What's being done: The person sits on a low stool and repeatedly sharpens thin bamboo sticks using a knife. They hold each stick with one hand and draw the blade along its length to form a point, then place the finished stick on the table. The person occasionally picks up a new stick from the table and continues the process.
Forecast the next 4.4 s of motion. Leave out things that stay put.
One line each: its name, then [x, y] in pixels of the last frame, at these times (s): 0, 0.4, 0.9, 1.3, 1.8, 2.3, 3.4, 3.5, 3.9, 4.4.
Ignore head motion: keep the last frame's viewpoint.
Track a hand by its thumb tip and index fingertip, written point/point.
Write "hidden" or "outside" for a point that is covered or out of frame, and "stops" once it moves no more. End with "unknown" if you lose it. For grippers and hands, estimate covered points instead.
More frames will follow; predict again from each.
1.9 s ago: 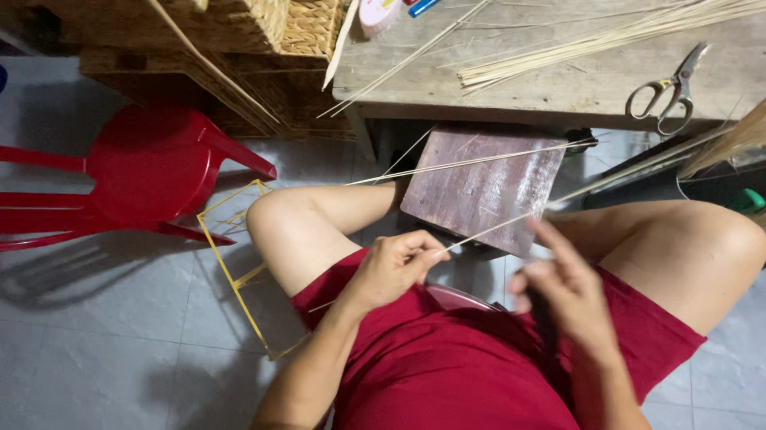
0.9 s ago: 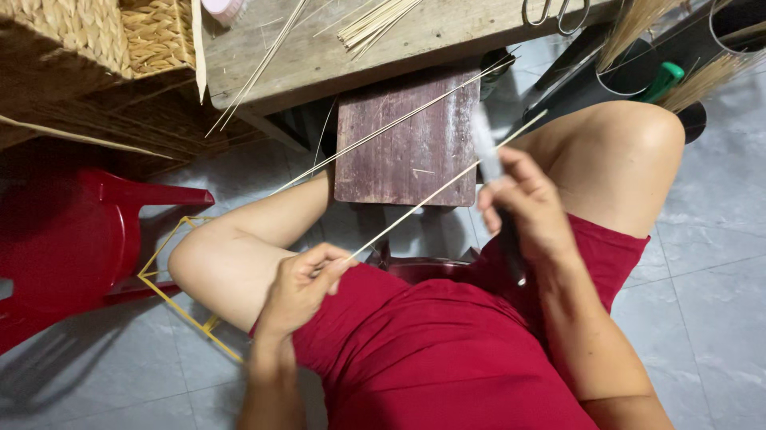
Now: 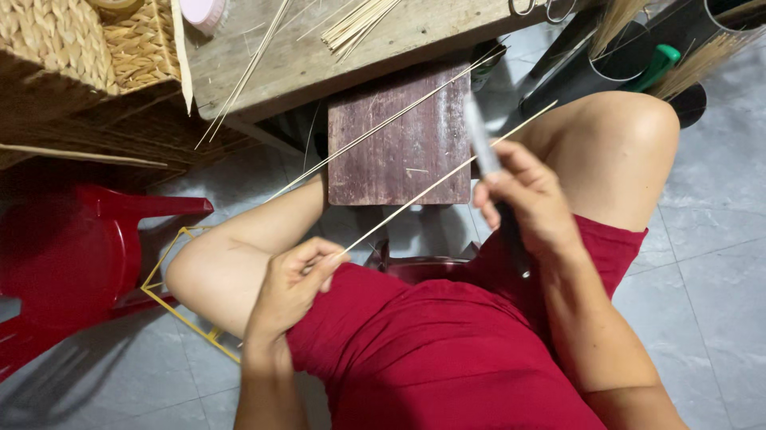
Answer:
black-handled knife: [496, 189] [480, 194] [468, 199] [516, 172] [468, 204] [474, 188] [496, 169] [500, 167] [537, 156] [526, 194]
thin bamboo stick: [413, 202] [386, 175] [424, 190] [374, 176] [463, 161] [469, 144] [489, 125] [492, 129] [529, 128] [516, 112]
left hand: [338, 257]/[347, 258] [340, 235]/[348, 234] [348, 247]/[357, 249] [320, 245]/[329, 246] [274, 271]/[268, 263] [278, 361]/[263, 343] [204, 236]/[193, 237] [214, 246]/[200, 239] [251, 229]/[233, 221] [463, 190]/[482, 182]
right hand: [493, 175]/[482, 150] [479, 187]/[469, 150] [464, 191]/[451, 167] [510, 164]/[503, 123] [459, 197]/[442, 166] [467, 180]/[450, 150] [491, 161]/[472, 135] [495, 157]/[480, 127] [538, 147]/[522, 109] [524, 183]/[511, 140]

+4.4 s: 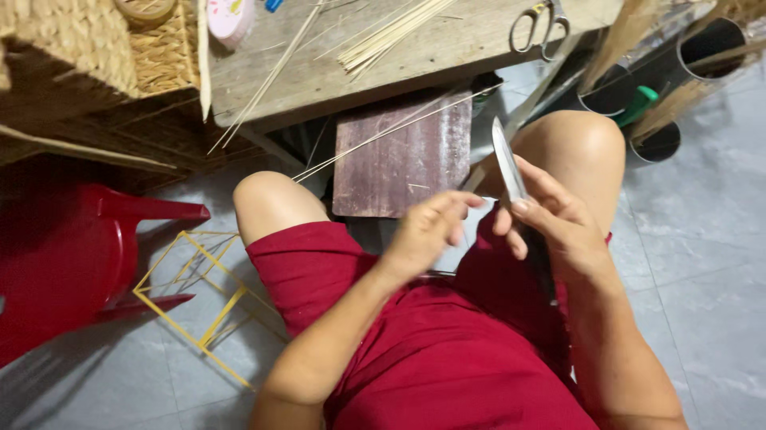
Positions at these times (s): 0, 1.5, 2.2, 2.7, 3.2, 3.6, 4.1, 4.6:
black-handled knife: [523, 211] [477, 251] [533, 216] [453, 257] [508, 228] [519, 228] [511, 225] [464, 262]
thin bamboo stick: [515, 137] [414, 154] [441, 227] [494, 169] [451, 223] [440, 188] [457, 220] [464, 185]
left hand: [465, 206]/[482, 199] [372, 217]/[383, 216] [349, 286]/[359, 290] [396, 255]/[405, 259] [367, 282]/[375, 287] [366, 270]/[377, 272] [370, 282]/[377, 287] [386, 261]/[395, 263]
right hand: [521, 201]/[510, 162] [469, 241]/[453, 198] [534, 194]/[532, 169] [444, 250]/[425, 224] [506, 212]/[495, 187] [518, 210]/[509, 175] [509, 210]/[499, 190] [458, 257]/[441, 225]

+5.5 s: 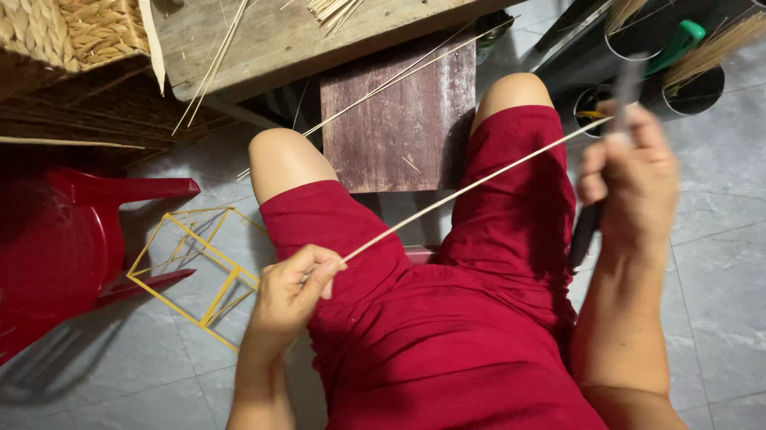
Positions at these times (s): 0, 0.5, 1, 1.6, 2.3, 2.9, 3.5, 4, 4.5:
black-handled knife: [608, 161] [441, 235] [587, 170] [465, 214] [522, 166] [522, 168] [520, 170] [519, 170] [504, 166]
thin bamboo stick: [449, 198] [483, 152] [449, 191] [470, 158] [376, 86] [393, 83] [397, 77] stops
left hand: [332, 261]/[338, 266] [380, 239]/[378, 237] [328, 256]/[328, 253] [363, 242]/[368, 242] [349, 94]/[348, 87] [353, 92]/[356, 91] [248, 9]/outside outside [237, 27]/[235, 21]
right hand: [606, 136]/[604, 119] [429, 228]/[411, 205] [587, 147]/[587, 125] [454, 200]/[442, 172] [527, 140]/[523, 118] [526, 136]/[521, 113] [524, 142]/[519, 119] [522, 141]/[516, 117] [506, 136]/[499, 114]

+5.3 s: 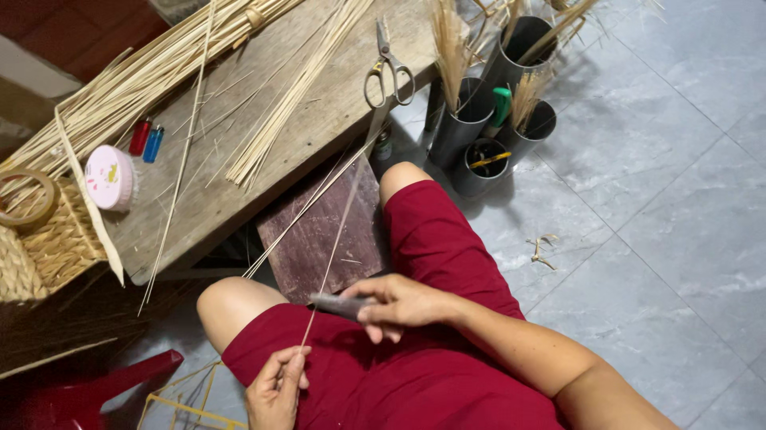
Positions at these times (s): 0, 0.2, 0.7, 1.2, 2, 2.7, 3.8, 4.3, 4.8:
black-handled knife: [357, 311] [360, 296] [360, 295] [456, 217] [368, 298] [499, 208] [479, 218] [390, 297] [411, 259]
thin bamboo stick: [339, 233] [363, 246] [362, 238] [364, 272] [380, 229] [282, 267] [342, 288] [385, 237] [378, 259]
left hand: [301, 359]/[308, 350] [316, 360]/[322, 350] [331, 323]/[337, 314] [275, 364]/[282, 353] [320, 344]/[325, 333] [257, 377]/[265, 365] [264, 387]/[273, 379] [310, 353]/[323, 350] [319, 345]/[326, 343]
right hand: [360, 312]/[337, 296] [358, 301]/[334, 283] [356, 298]/[341, 282] [449, 200]/[438, 191] [367, 294]/[348, 280] [489, 179]/[482, 160] [469, 190]/[462, 172] [378, 294]/[355, 273] [404, 253]/[390, 234]

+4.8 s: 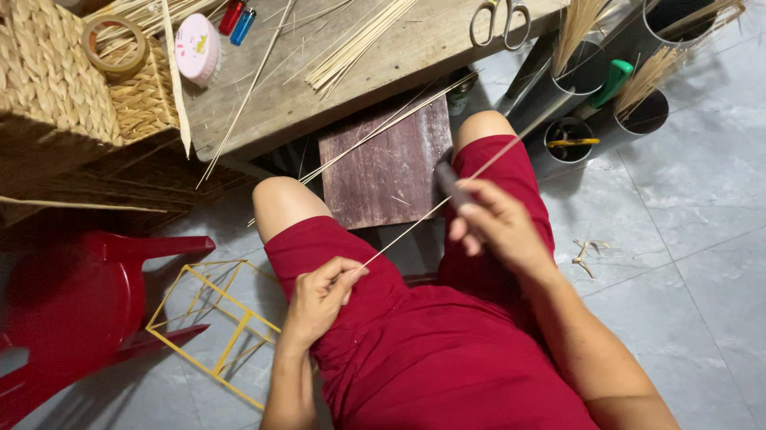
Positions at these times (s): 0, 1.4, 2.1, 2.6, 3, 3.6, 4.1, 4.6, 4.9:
black-handled knife: [470, 217] [544, 201] [501, 216] [469, 231] [456, 232] [510, 203] [462, 225] [510, 203] [461, 225]
thin bamboo stick: [437, 208] [385, 189] [424, 216] [422, 185] [443, 201] [404, 191] [441, 196] [400, 194] [437, 201]
left hand: [357, 271]/[363, 272] [316, 275]/[324, 272] [329, 280]/[335, 275] [344, 264]/[350, 258] [364, 264]/[368, 260] [337, 258]/[344, 254] [358, 256]/[363, 254] [338, 260]/[343, 257] [359, 258]/[364, 258]
right hand: [467, 209]/[457, 187] [541, 170]/[534, 147] [494, 193]/[486, 174] [462, 224]/[451, 193] [446, 219]/[434, 202] [503, 187]/[496, 160] [454, 209]/[439, 192] [505, 185]/[496, 159] [453, 211]/[437, 194]

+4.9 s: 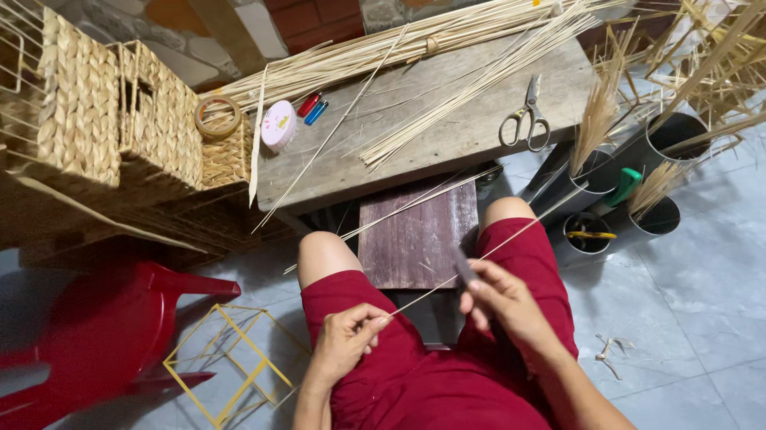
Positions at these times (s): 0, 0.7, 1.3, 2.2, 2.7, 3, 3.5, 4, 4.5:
black-handled knife: [482, 299] [535, 296] [454, 328] [485, 306] [486, 296] [574, 277] [459, 320] [562, 281] [446, 329]
thin bamboo stick: [461, 274] [256, 282] [415, 259] [472, 259] [443, 286] [379, 302] [441, 296] [400, 314] [436, 296]
left hand: [383, 319]/[387, 319] [249, 272]/[253, 267] [371, 270]/[374, 265] [408, 306]/[411, 293] [381, 334]/[388, 330] [343, 342]/[351, 339] [395, 336]/[404, 339] [345, 351]/[356, 358] [385, 338]/[396, 347]
right hand: [475, 284]/[461, 267] [527, 261]/[516, 249] [443, 320]/[427, 281] [473, 288]/[460, 260] [482, 283]/[472, 263] [565, 252]/[559, 234] [450, 308]/[436, 290] [561, 256]/[554, 239] [440, 321]/[424, 298]

